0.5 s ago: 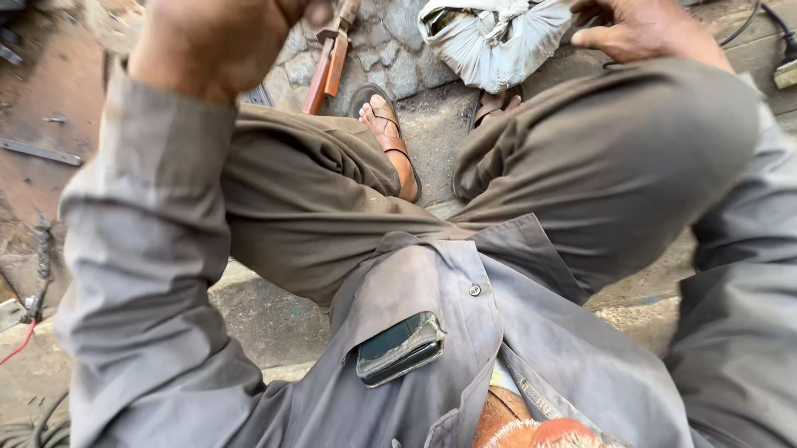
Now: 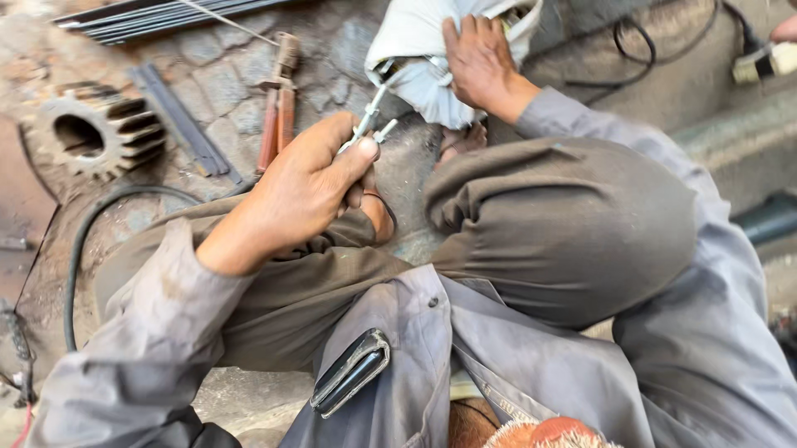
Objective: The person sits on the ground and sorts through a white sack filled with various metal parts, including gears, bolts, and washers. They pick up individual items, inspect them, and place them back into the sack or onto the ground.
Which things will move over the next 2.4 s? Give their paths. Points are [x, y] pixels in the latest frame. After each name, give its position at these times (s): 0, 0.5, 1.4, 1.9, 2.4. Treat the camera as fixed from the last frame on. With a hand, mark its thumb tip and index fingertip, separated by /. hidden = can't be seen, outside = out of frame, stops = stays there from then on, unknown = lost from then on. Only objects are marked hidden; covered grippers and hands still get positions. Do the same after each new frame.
white sack of metal parts: [442, 52] [433, 78] [452, 38] [448, 68] [558, 149]
bunch of silver bolts: [371, 122] [425, 210] [397, 60] [408, 188] [417, 296]
left hand: [375, 146]/[369, 152] [383, 236]/[388, 216] [363, 97]/[352, 92] [455, 197]/[449, 191] [409, 319]/[404, 308]
right hand: [453, 69]/[441, 10] [470, 58]/[460, 46] [476, 54]/[462, 34] [470, 69]/[460, 53] [593, 214]/[602, 171]

